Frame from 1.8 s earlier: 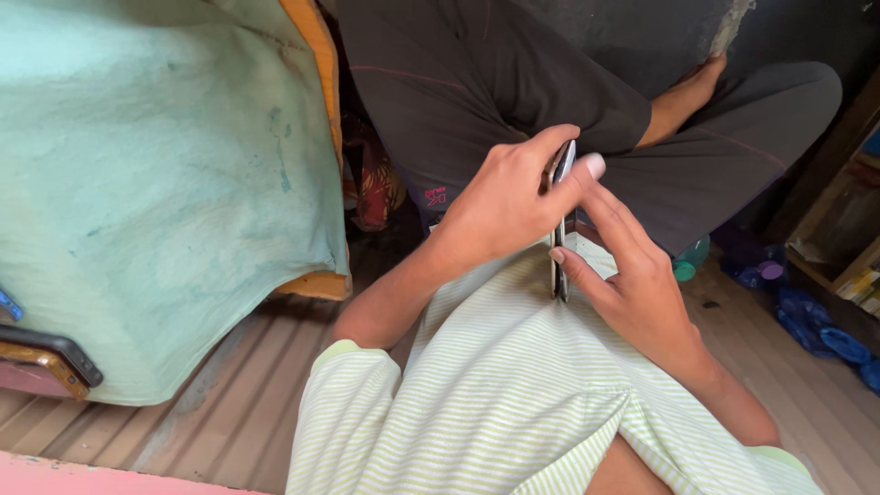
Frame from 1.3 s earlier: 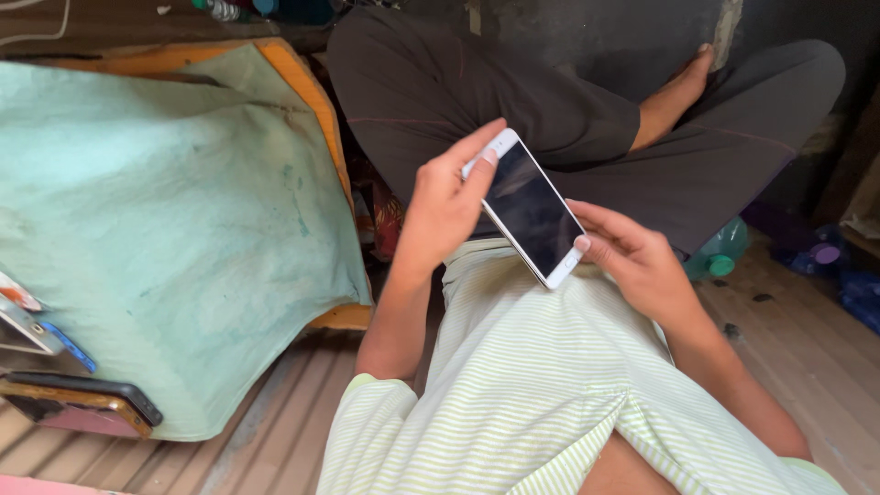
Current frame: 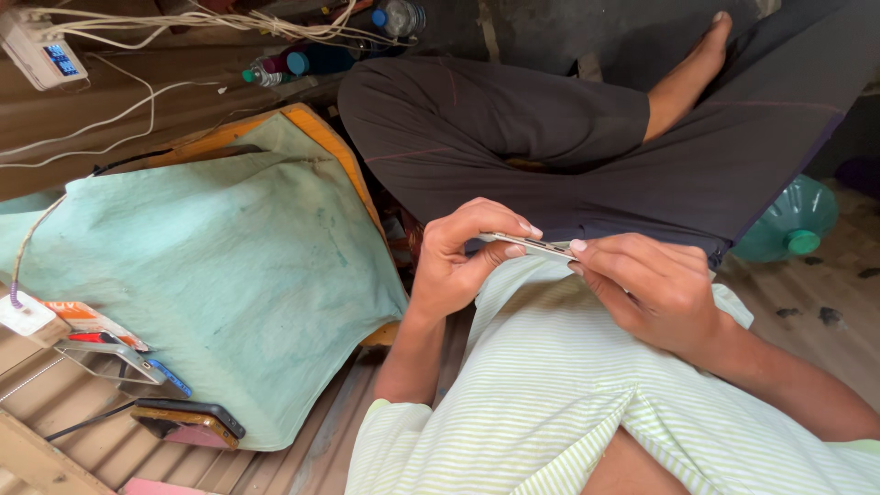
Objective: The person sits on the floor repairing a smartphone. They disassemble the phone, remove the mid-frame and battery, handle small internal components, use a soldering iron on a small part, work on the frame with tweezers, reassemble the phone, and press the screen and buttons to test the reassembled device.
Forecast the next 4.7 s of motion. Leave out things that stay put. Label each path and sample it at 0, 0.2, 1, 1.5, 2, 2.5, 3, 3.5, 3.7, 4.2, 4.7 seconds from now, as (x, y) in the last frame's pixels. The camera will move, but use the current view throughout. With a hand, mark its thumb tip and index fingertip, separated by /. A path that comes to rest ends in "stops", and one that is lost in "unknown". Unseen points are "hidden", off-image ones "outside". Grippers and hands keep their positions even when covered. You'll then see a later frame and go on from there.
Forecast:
white smartphone: (543, 249) (544, 247) (554, 220) (550, 234) (559, 228) (557, 232) (555, 235) (550, 252) (548, 250) (553, 248) (550, 254)
left hand: (525, 249)/(526, 234) (529, 248)/(523, 234) (515, 225)/(512, 189) (522, 218)/(521, 198) (515, 216)/(515, 190) (535, 244)/(530, 206) (552, 241)/(542, 223) (553, 247)/(548, 224) (551, 245)/(549, 222) (558, 238)/(556, 215) (559, 236)/(547, 200)
right hand: (577, 265)/(582, 253) (573, 254)/(583, 242) (597, 233)/(619, 227) (574, 243)/(597, 235) (587, 233)/(610, 222) (580, 237)/(602, 227) (576, 239)/(590, 229) (575, 258)/(579, 238) (573, 256)/(582, 237) (579, 251)/(584, 231) (573, 256)/(566, 218)

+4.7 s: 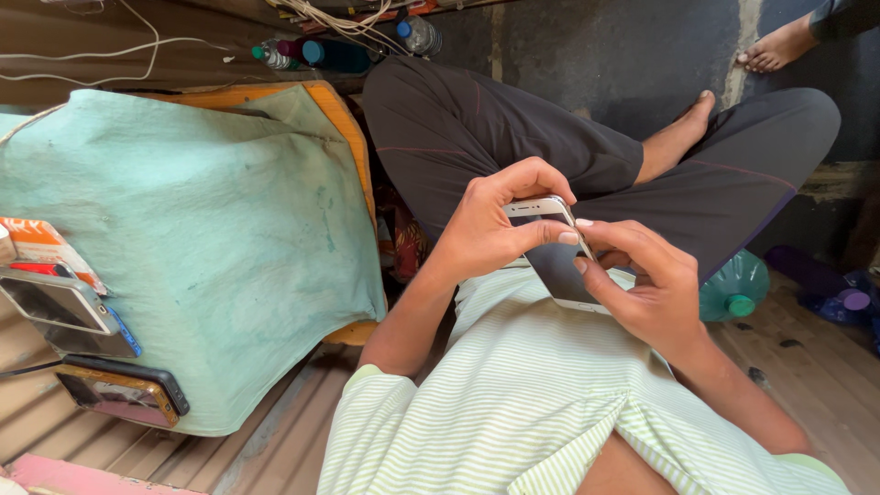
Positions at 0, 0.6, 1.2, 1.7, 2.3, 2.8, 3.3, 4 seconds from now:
white smartphone: (561, 254) (558, 251) (557, 253) (552, 235) (546, 190) (573, 130) (571, 141) (570, 159)
left hand: (575, 236)/(569, 201) (573, 234)/(565, 203) (574, 236)/(567, 205) (564, 214)/(554, 183) (500, 173)/(475, 151) (510, 154)/(495, 90) (534, 177)/(498, 107) (562, 193)/(547, 177)
right hand: (579, 262)/(582, 223) (577, 259)/(584, 221) (576, 260)/(584, 222) (579, 250)/(589, 209) (589, 227)/(609, 191) (607, 187)/(661, 126) (603, 177)/(616, 156) (607, 189)/(624, 168)

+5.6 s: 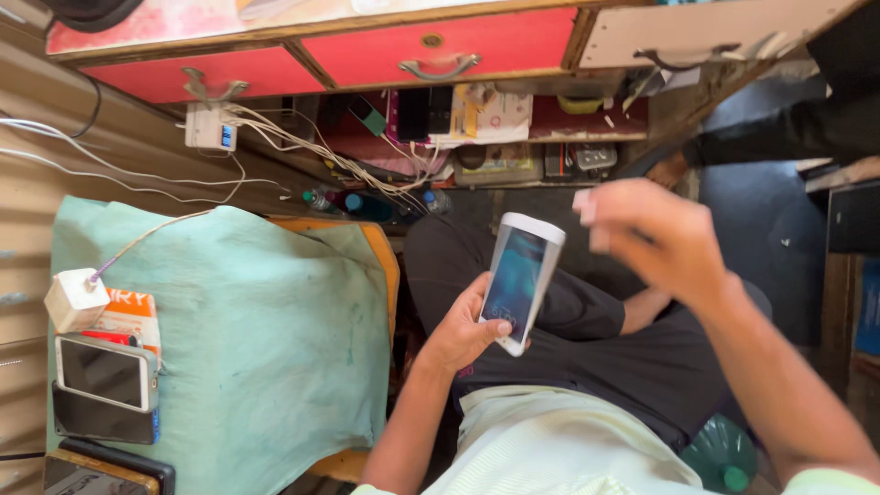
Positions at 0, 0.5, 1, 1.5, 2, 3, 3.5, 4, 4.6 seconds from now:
white smartphone: (520, 282) (422, 242) (405, 228) (422, 241) (428, 236) (441, 223) (546, 274) (561, 276) (552, 286)
blue phone case: hidden hidden hidden hidden hidden (663, 111) (557, 283) (569, 266) (558, 277)
left hand: (508, 326)/(515, 283) (455, 276)/(430, 235) (444, 255)/(414, 223) (473, 265)/(433, 232) (481, 259)/(434, 226) (428, 257)/(401, 230) (517, 262)/(505, 220) (500, 258)/(504, 229) (506, 269)/(509, 242)

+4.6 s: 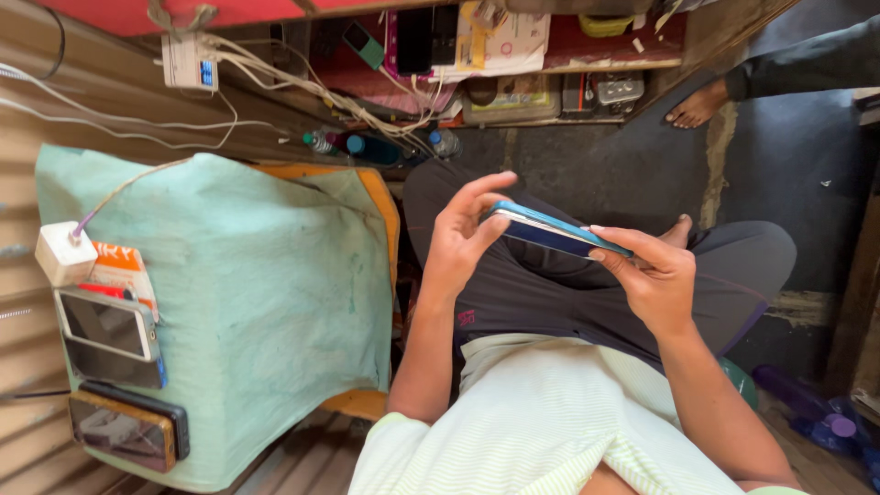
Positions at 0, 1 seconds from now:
white smartphone: (553, 237) (543, 260)
blue phone case: (560, 227) (551, 251)
left hand: (501, 219)/(506, 188) (536, 211)/(540, 203)
right hand: (594, 252)/(601, 227) (567, 270)/(570, 233)

